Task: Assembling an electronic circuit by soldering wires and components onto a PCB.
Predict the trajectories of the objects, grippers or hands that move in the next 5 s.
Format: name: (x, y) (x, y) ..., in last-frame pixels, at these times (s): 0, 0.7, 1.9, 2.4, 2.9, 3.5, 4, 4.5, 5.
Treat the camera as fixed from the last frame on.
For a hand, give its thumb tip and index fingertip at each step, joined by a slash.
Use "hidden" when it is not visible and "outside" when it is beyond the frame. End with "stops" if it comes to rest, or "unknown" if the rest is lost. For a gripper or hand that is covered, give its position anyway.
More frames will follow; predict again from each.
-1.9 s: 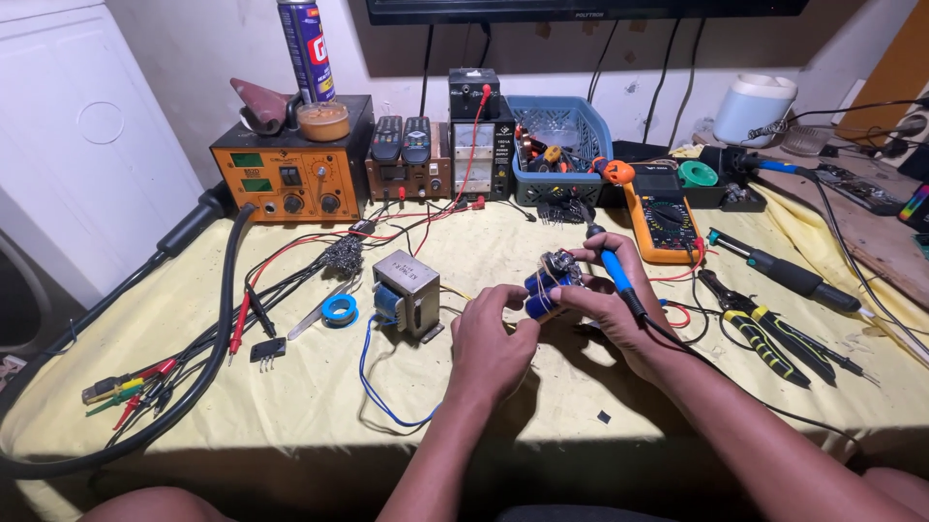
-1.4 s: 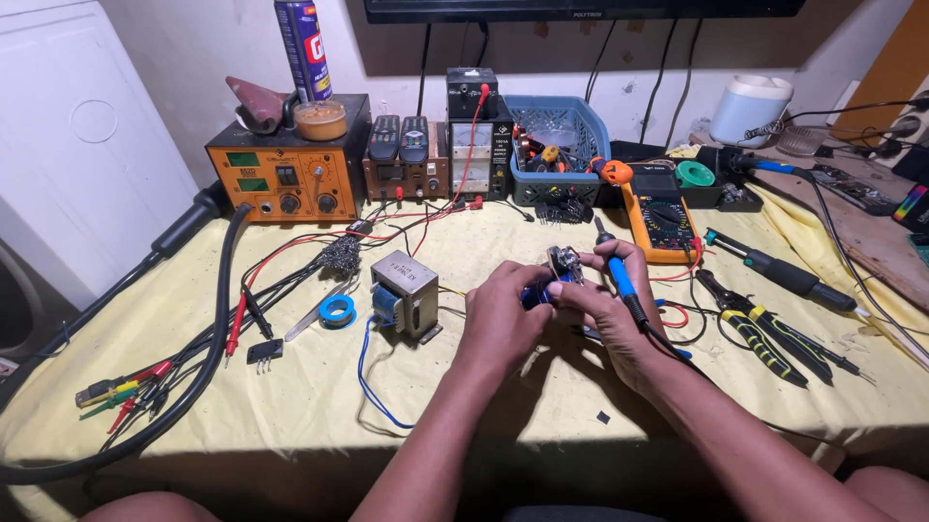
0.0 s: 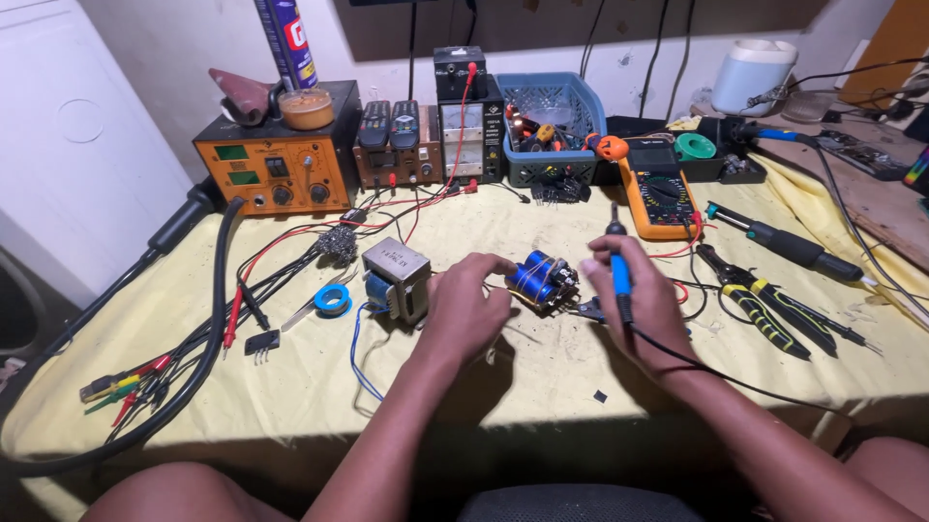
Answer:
blue soldering iron: (620, 274) (609, 264) (631, 273) (706, 295) (672, 319) (665, 322) stops
circuit board with blue capacitors: (543, 281) (547, 281) (528, 286) stops
thin yellow transformer wire: (491, 287) (491, 287) (436, 275) (439, 280) stops
left hand: (488, 288)/(512, 269) (554, 304)/(515, 271) (486, 308)/(508, 297) (512, 288)/(513, 292) (510, 292)/(514, 301) stops
right hand: (571, 274)/(591, 248) (591, 290)/(580, 245) (590, 275)/(592, 246) (648, 271)/(633, 247) (614, 299)/(600, 281) (610, 308)/(596, 290) (607, 309)/(595, 291) stops

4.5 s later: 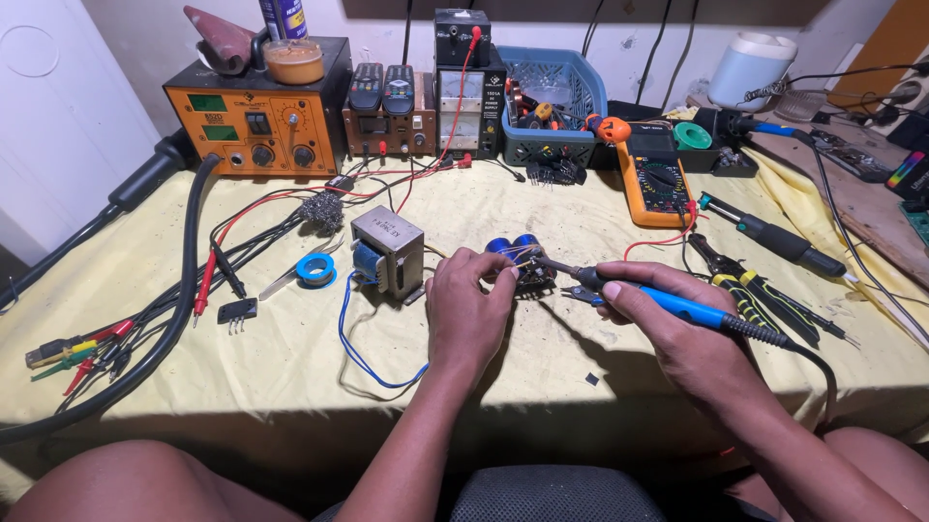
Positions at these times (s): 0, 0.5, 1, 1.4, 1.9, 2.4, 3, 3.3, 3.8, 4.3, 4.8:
right hand: (605, 288)/(599, 266) (606, 289)/(598, 264) (611, 282)/(588, 260) (612, 284)/(592, 266) (610, 293)/(590, 276) (612, 292)/(593, 275) (607, 294)/(590, 274) (611, 291)/(593, 273) (610, 299)/(593, 279) (613, 295)/(593, 275) (607, 302)/(588, 285)

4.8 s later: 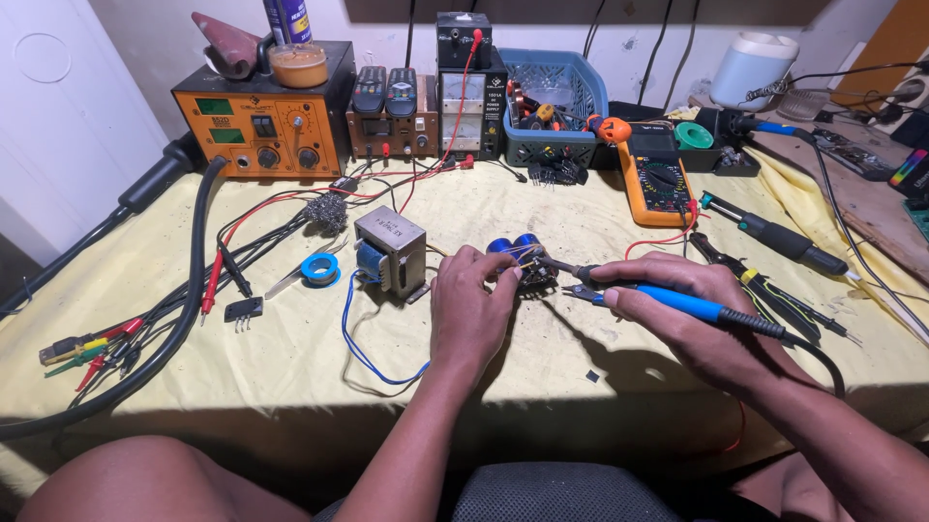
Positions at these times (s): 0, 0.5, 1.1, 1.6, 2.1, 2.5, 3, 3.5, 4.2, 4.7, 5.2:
blue soldering iron: (668, 297) (667, 305) (663, 305) (664, 306) (665, 306) (682, 300) (695, 288) (715, 290) (923, 141) (902, 184) (902, 199)
right hand: (607, 299)/(588, 283) (609, 305)/(581, 296) (607, 302)/(581, 295) (608, 305)/(583, 296) (608, 304)/(583, 294) (617, 298)/(596, 282) (633, 276)/(618, 255) (658, 272)/(648, 248) (853, 117)/(895, 112) (833, 157)/(868, 154) (828, 169)/(860, 164)

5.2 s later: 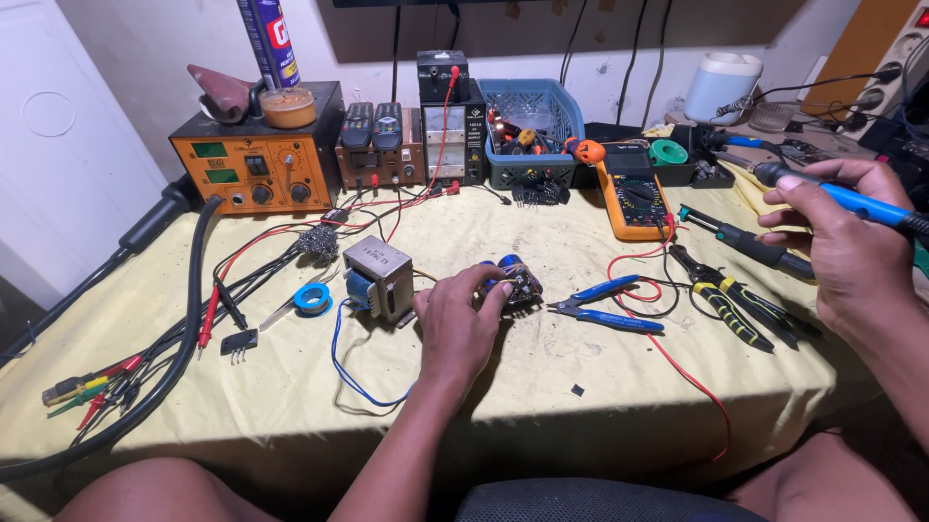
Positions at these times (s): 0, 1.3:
blue soldering iron: (853, 202) (919, 76)
right hand: (784, 177)/(813, 172) (900, 76)/(890, 83)

